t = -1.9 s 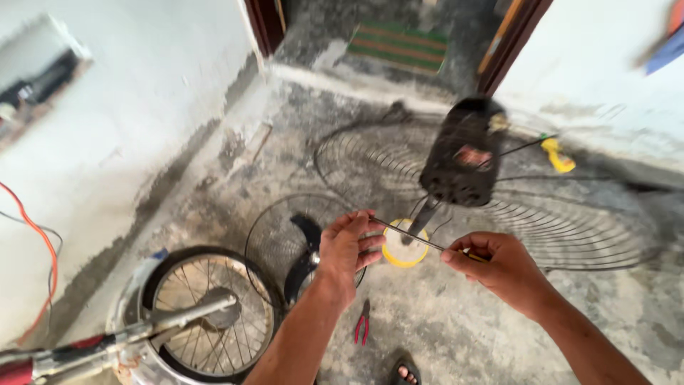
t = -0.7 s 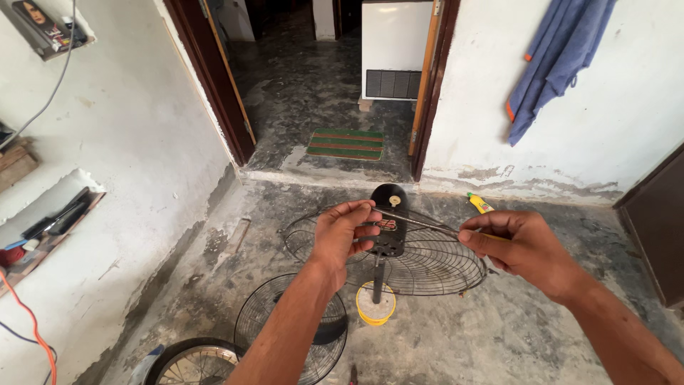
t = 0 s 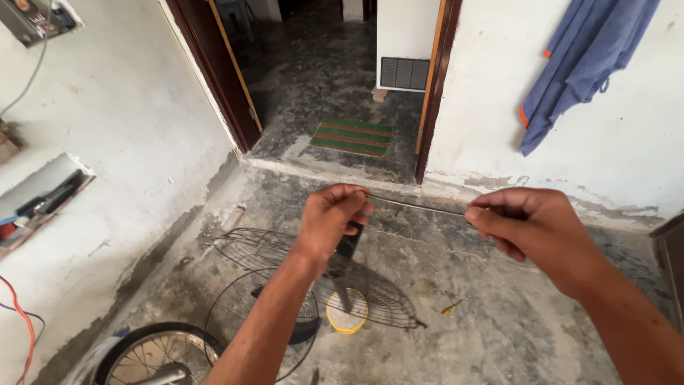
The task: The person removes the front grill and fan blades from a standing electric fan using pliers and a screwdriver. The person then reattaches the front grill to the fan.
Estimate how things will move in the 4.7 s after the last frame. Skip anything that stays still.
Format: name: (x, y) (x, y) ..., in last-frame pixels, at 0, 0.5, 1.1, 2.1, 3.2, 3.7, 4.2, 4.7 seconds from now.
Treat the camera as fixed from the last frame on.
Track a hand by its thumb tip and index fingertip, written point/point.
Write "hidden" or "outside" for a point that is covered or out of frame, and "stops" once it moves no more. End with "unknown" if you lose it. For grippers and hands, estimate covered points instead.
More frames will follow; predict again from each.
screwdriver with black and yellow handle: (449, 213) (422, 164) (386, 146) (382, 167) (376, 229) (384, 261) stops
black wire rear fan grill: (318, 278) (318, 278) (318, 278) (318, 278) (318, 278) (315, 308) (321, 299) (319, 296)
left hand: (361, 197)/(369, 197) (355, 190)/(356, 187) (352, 188)/(352, 188) (364, 238)/(367, 238) (326, 295)/(329, 292) (331, 298)/(324, 296) (330, 276)/(324, 278) (314, 293)/(324, 283)
right hand: (471, 214)/(470, 214) (428, 151)/(430, 152) (390, 122)/(393, 128) (382, 162)/(372, 161) (385, 229)/(376, 223) (392, 265)/(386, 261) (394, 263)/(387, 265) (397, 270)/(389, 267)

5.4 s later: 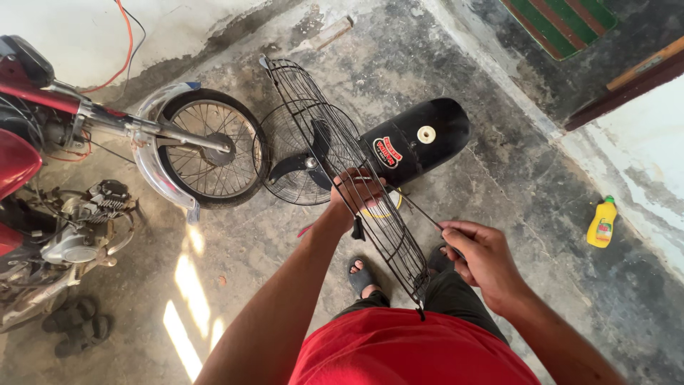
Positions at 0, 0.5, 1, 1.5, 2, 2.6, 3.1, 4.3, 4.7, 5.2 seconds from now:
black wire rear fan grill: (347, 184) (357, 182) (358, 186) (360, 178) (358, 179) (363, 185) stops
left hand: (360, 173)/(369, 172) (385, 180)/(376, 172) (379, 174)/(377, 174) (382, 178)/(379, 173) (379, 178)/(375, 171) (366, 168)/(381, 172) (215, 114)/(220, 117) (626, 202)/(666, 152) (605, 214)/(645, 169) (599, 219)/(642, 175)
right hand: (448, 233)/(439, 227) (440, 235)/(433, 227) (447, 229)/(433, 227) (441, 227)/(432, 224) (440, 231)/(431, 228) (440, 237)/(438, 228) (445, 242)/(441, 234) (440, 258)/(437, 256) (443, 262)/(439, 262) (437, 268)/(434, 269)

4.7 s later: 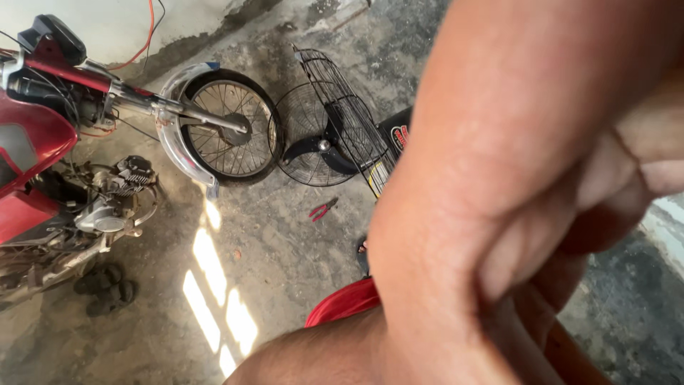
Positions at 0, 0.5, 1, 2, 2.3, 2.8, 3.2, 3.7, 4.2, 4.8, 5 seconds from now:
screwdriver with black and yellow handle: hidden hidden hidden (449, 219) (457, 222) (466, 212) (466, 216) (463, 215) (455, 218) (445, 215) (445, 219)
left hand: (622, 204)/(665, 162) (616, 209)/(662, 167) (612, 198)/(659, 152) (344, 149)/(351, 149) (382, 155)/(389, 160) (396, 162)/(392, 155) (397, 165)/(387, 153) (392, 177)/(391, 168) (396, 172)/(386, 157) (398, 167)/(396, 174) (399, 173)/(397, 177)
right hand: (451, 252)/(447, 252) (445, 257)/(442, 258) (448, 247)/(445, 249) (459, 225)/(452, 217) (461, 232)/(460, 221) (472, 224)/(471, 214) (471, 223)/(471, 217) (468, 220)/(466, 219) (454, 222)/(457, 222) (453, 222)/(448, 219) (447, 232)/(447, 220)

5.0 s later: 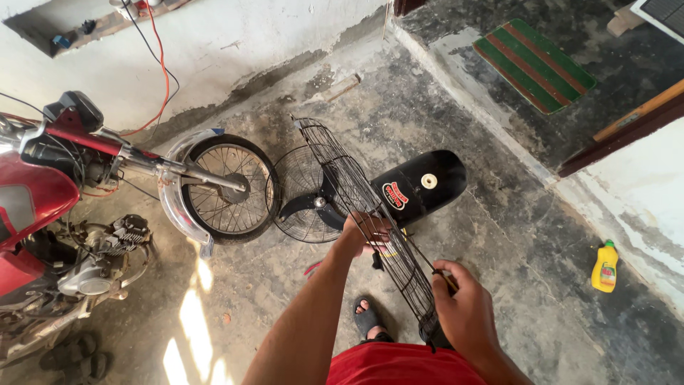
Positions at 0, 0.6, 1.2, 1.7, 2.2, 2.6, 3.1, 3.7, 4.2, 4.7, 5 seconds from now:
left hand: (389, 223)/(388, 228) (385, 222)/(386, 228) (389, 224)/(386, 230) (388, 221)/(390, 225) (378, 223)/(389, 224) (382, 221)/(389, 222) (374, 217)/(389, 222) stops
right hand: (436, 280)/(436, 268) (440, 273)/(443, 259) (440, 274)/(444, 257) (443, 268)/(447, 250) (437, 274)/(438, 261) (443, 269)/(440, 263) (443, 271)/(442, 263) (444, 269)/(449, 259) (444, 270)/(449, 262) (443, 270)/(446, 263) (439, 266)/(440, 257)

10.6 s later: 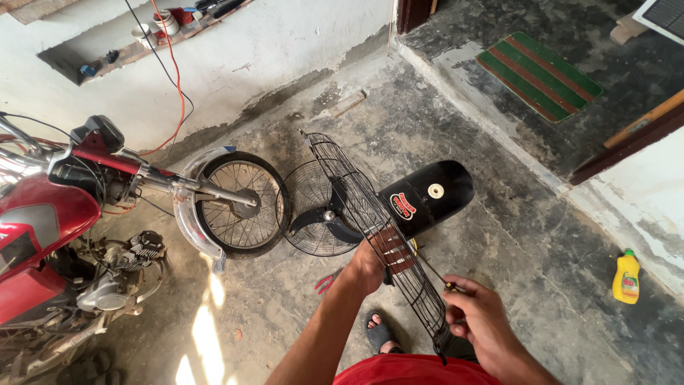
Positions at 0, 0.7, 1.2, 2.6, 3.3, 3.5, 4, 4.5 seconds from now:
screwdriver with black and yellow handle: (440, 279) (439, 276) (441, 281) (443, 275) (439, 278) (444, 288) (419, 223) (405, 220)
right hand: (446, 293)/(444, 280) (449, 287)/(442, 281) (453, 285)/(443, 281) (448, 287)/(448, 271) (444, 297)/(448, 282) (458, 306)/(454, 311) (411, 240)/(410, 247) (403, 238)/(409, 253)

